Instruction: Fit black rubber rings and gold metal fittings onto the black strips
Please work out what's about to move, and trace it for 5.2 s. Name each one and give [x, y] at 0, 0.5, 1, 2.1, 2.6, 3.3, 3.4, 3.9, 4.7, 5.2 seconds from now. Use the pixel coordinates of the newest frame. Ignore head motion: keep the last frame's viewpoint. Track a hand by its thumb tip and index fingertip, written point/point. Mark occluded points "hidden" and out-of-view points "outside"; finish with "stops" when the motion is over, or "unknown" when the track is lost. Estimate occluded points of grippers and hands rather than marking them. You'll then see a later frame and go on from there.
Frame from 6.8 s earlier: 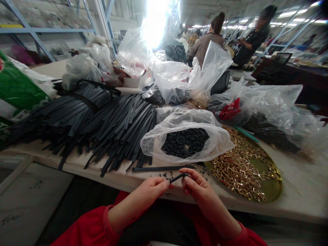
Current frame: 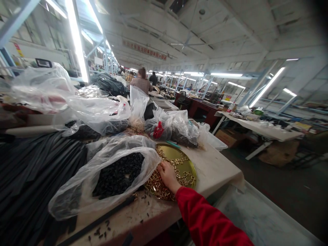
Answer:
black strip: hidden hidden outside [84, 239] [94, 234] [94, 241] [94, 241] [96, 241] [95, 238] outside
gold metal fitting: hidden hidden hidden [102, 229] [113, 213] [115, 217] [115, 217] [114, 216] [101, 234] outside
right hand: [157, 167]/[155, 162] [161, 200]/[163, 174] [150, 191]/[152, 191] [107, 230]/[105, 235] [111, 214]/[116, 216] [115, 213]/[115, 218] [115, 213]/[114, 219] [116, 216]/[120, 210] [104, 229]/[102, 233] outside/[97, 244]

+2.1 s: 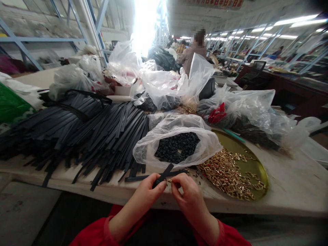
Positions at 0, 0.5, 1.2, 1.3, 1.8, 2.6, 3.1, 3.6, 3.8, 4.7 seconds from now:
black strip: [157, 181] [163, 181] [164, 186] [164, 186] [165, 187] [167, 186] [164, 192] [166, 190] [165, 191] [162, 174]
gold metal fitting: [169, 181] [177, 174] [179, 178] [179, 178] [177, 177] [170, 185] [166, 190] [165, 192] [165, 191] hidden
left hand: [167, 182]/[167, 184] [165, 183]/[165, 191] [164, 188]/[166, 197] [163, 187]/[164, 196] [167, 189]/[166, 198] [172, 187]/[171, 195] [169, 195]/[164, 199] [168, 194]/[165, 199] [167, 194]/[162, 200] [163, 176]/[162, 180]
right hand: [173, 184]/[171, 186] [177, 175]/[178, 177] [180, 175]/[178, 178] [180, 175]/[177, 179] [180, 177]/[181, 175] [173, 183]/[170, 184] [167, 194]/[168, 190] [169, 190]/[167, 193] [167, 194]/[169, 193] [174, 150]/[172, 153]

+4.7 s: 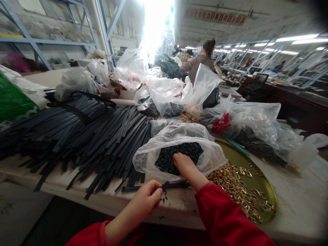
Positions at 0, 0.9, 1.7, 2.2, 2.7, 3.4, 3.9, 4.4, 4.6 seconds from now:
black strip: [163, 187] [162, 193] [160, 202] [161, 212] [162, 215] [169, 237] [172, 231] [181, 199] [173, 193]
black rubber ring: hidden [172, 178] [167, 192] [169, 211] [168, 218] [167, 228] [172, 223] hidden hidden
gold metal fitting: hidden [167, 183] [164, 192] [168, 202] [171, 209] hidden hidden hidden hidden
left hand: [164, 189]/[163, 194] [165, 183]/[165, 188] [163, 197]/[170, 190] [165, 202]/[161, 195] [166, 207]/[163, 207] [169, 230]/[171, 227] [171, 233]/[174, 232] [173, 197]/[175, 193] [168, 194]/[171, 192]
right hand: [176, 160]/[173, 162] [172, 180]/[175, 180] [170, 189]/[168, 187] [169, 204]/[166, 204] [166, 213]/[176, 214] [169, 224]/[170, 227] [176, 225]/[169, 221] [189, 192]/[184, 186] [191, 195]/[193, 185]

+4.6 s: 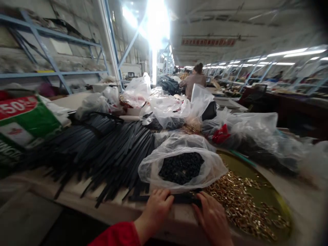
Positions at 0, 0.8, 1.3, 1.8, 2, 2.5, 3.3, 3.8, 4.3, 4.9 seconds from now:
black strip: [173, 198] [159, 203] [164, 198] stops
black strip: hidden [135, 177] [156, 207] [162, 197] [163, 198] [165, 196] [164, 219] [170, 201] [159, 229] [159, 236]
black rubber ring: hidden hidden hidden hidden hidden [178, 178] [182, 191] [177, 199] [186, 206] [181, 208]
left hand: [171, 205]/[174, 203] [139, 163]/[136, 160] [150, 216]/[155, 208] [163, 201]/[167, 201] [165, 204]/[170, 200] [166, 198]/[171, 197] [170, 213]/[177, 212] [171, 205]/[171, 218] [166, 226]/[168, 236] [166, 230]/[173, 236]
right hand: [193, 206]/[196, 196] [178, 212]/[175, 204] [178, 183]/[179, 188] [181, 174]/[181, 175] [183, 178]/[181, 176] [177, 180]/[177, 178] [183, 190]/[184, 189] [177, 202]/[177, 197] [185, 201]/[186, 201] [180, 204]/[181, 205]

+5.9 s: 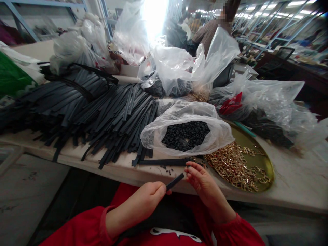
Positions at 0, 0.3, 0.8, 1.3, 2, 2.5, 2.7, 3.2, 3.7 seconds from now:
black strip: [168, 187] [165, 184] [166, 187] [172, 191] [180, 181] [181, 179] [181, 165] [164, 173] [165, 177]
black rubber ring: [186, 168] [186, 175] [183, 179] [174, 189] hidden hidden hidden hidden hidden
gold metal fitting: hidden hidden hidden hidden hidden hidden [196, 166] [175, 178] [175, 182]
left hand: [166, 187]/[170, 198] [163, 185]/[168, 186] [165, 189]/[169, 188] [171, 192]/[170, 202] [183, 182]/[178, 186] [184, 180]/[178, 186] [187, 170]/[184, 176] [170, 175]/[168, 179] [170, 180]/[171, 182]
right hand: [190, 168]/[190, 163] [189, 172]/[187, 170] [183, 176]/[182, 176] [174, 190]/[173, 187] [203, 166]/[202, 165] [215, 155]/[213, 157] [195, 167]/[196, 170] [171, 191]/[174, 190] [172, 185]/[168, 177]

